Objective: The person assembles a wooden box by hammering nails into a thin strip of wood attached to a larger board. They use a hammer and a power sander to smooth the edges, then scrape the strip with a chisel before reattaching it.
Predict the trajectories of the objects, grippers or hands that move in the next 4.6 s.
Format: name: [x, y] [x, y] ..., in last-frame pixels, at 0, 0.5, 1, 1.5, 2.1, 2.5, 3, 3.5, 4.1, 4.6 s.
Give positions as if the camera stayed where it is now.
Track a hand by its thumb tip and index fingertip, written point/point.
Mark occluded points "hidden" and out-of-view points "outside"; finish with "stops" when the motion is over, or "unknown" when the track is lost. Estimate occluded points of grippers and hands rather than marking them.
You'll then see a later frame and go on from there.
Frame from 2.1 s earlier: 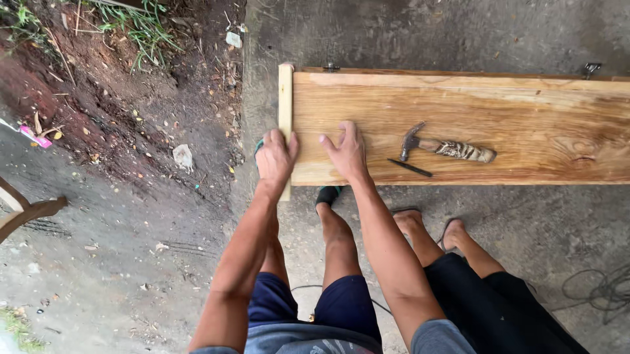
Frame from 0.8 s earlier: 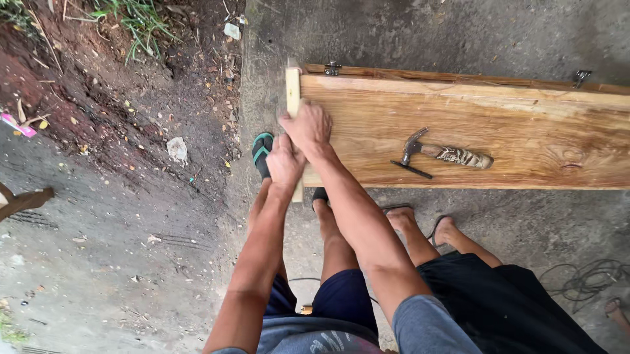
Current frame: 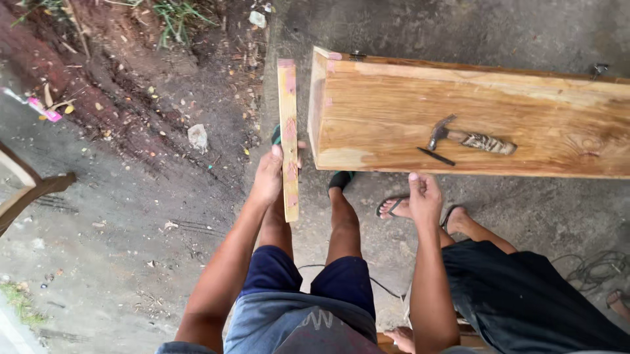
thin wooden strip: [288, 141] [373, 123] [388, 90] [380, 92] [375, 93] [374, 91] [373, 87] [373, 86] [365, 95] [370, 101]
claw hammer: [469, 139] [469, 139] [471, 149] [474, 134] [415, 88] [414, 88] [413, 89] [417, 94] [461, 137] [466, 164]
left hand: [277, 149]/[304, 151] [365, 121]/[367, 126] [386, 100]/[367, 98] [382, 105]/[370, 99] [379, 105]/[366, 102] [378, 103]/[367, 100] [378, 102]/[366, 98] [374, 101]/[366, 100] [350, 94]/[361, 78] [368, 77]/[367, 81]
right hand: [413, 176]/[416, 178] [481, 163]/[509, 143] [480, 166]/[492, 150] [441, 162]/[454, 151] [408, 122]/[423, 119] [408, 120]/[422, 114] [402, 121]/[417, 116] [403, 126]/[419, 119] [436, 165]/[447, 160] [439, 187]/[447, 189]

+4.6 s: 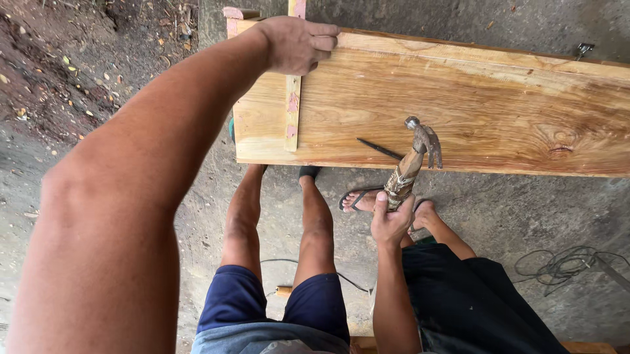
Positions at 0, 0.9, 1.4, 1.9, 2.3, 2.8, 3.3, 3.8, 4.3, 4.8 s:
thin wooden strip: [294, 79] [284, 136] [252, 61] [158, 69] outside outside outside outside outside outside
claw hammer: [408, 167] [326, 179] [354, 182] [347, 168] [245, 41] outside outside outside outside outside
left hand: [290, 46]/[290, 52] [262, 159]/[253, 149] [249, 68]/[238, 59] [150, 101]/[132, 92] outside outside outside outside outside outside
right hand: [380, 192]/[391, 193] [321, 215]/[329, 206] [334, 218]/[340, 209] [332, 207]/[338, 202] [235, 101]/[259, 101] outside outside outside outside outside

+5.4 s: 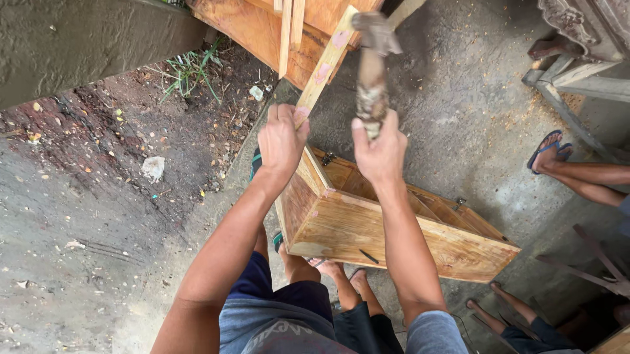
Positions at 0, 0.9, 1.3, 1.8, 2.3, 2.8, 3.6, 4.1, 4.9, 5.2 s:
thin wooden strip: [323, 72] [322, 68] [323, 86] [321, 90] [320, 81] [326, 72] [331, 80] [341, 46] [361, 265] [368, 333]
claw hammer: [372, 79] [364, 76] [378, 96] [371, 90] outside hidden hidden hidden hidden hidden
left hand: [306, 127]/[292, 116] [309, 127]/[295, 120] [307, 129]/[293, 119] [308, 126]/[295, 118] [308, 123]/[294, 113] [307, 117]/[295, 106] [303, 116]/[293, 104] [311, 115]/[298, 110] [334, 278]/[331, 260] outside/[353, 330]
right hand: [358, 126]/[374, 122] [357, 127]/[373, 121] [361, 123]/[377, 117] [359, 118]/[375, 111] [406, 23]/[427, 6] outside [357, 46]/[362, 37] [371, 80]/[373, 76] [408, 286]/[415, 271] [395, 345]/[403, 333]

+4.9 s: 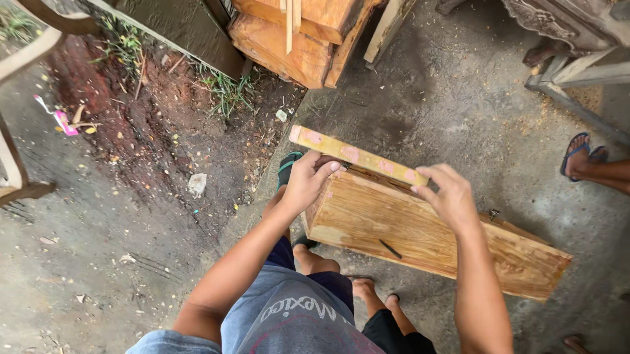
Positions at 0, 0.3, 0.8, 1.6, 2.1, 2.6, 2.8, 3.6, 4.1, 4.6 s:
thin wooden strip: [362, 158] [370, 233] [258, 237] [212, 183] [239, 129] [292, 68] [314, 93] [314, 115] [315, 130] [312, 121]
flat metal scraper blade: hidden hidden hidden hidden outside [385, 110] [387, 161] [366, 188] [336, 185] [347, 188]
left hand: [335, 166]/[334, 153] [350, 241]/[352, 216] [252, 236]/[251, 221] [205, 187]/[201, 174] [235, 127]/[228, 112] [293, 75]/[290, 58] [311, 103]/[317, 82] [313, 125]/[321, 107] [312, 138]/[321, 122] [310, 131]/[318, 114]
right hand: [413, 187]/[420, 169] [403, 265]/[411, 250] [350, 269]/[358, 257] [371, 139]/[376, 133] outside unknown

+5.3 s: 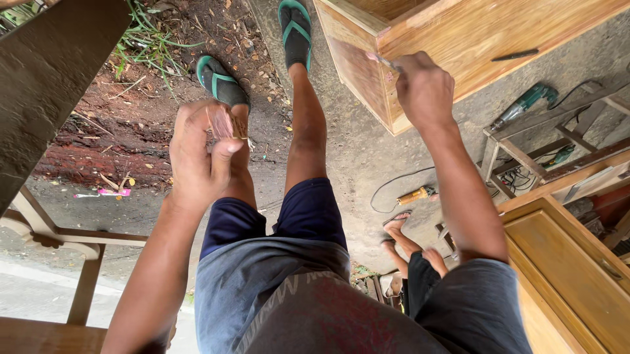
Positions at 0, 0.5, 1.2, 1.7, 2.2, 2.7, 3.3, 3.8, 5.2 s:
thin wooden strip: [226, 124] [228, 154] [239, 190] [126, 160] outside outside outside [247, 110] [413, 264]
flat metal scraper blade: [389, 65] [327, 79] [340, 138] outside hidden hidden hidden hidden hidden
left hand: [240, 135]/[220, 106] [216, 131]/[251, 115] [213, 197]/[260, 174] [59, 145]/[140, 98] outside unknown
right hand: [405, 76]/[401, 64] [362, 88]/[358, 76] [372, 136]/[357, 140] outside unknown

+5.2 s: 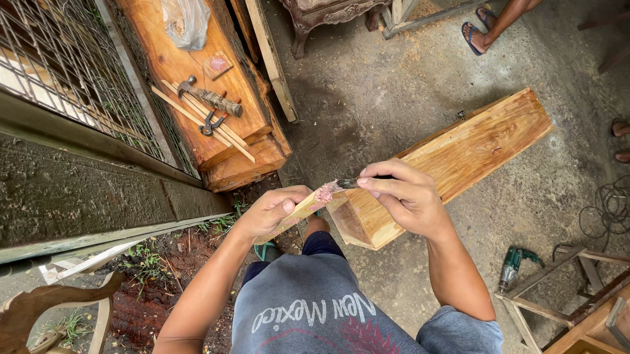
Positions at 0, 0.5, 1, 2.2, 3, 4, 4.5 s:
thin wooden strip: [298, 211] [299, 205] [305, 209] [301, 212] [291, 206] [211, 242] [323, 222]
flat metal scraper blade: [354, 182] [367, 158] [343, 191] [354, 179] [333, 207] [217, 134] hidden
left hand: [291, 205]/[316, 207] [294, 200]/[318, 193] [305, 198]/[323, 189] [295, 183]/[318, 185] [281, 172]/[304, 169] [194, 220]/[194, 223] [321, 211]/[311, 220]
right hand: [371, 190]/[361, 183] [377, 176]/[369, 164] [349, 206]/[347, 191] [364, 196]/[354, 182] [341, 220]/[336, 210] [215, 180]/[214, 172] [327, 241]/[334, 226]

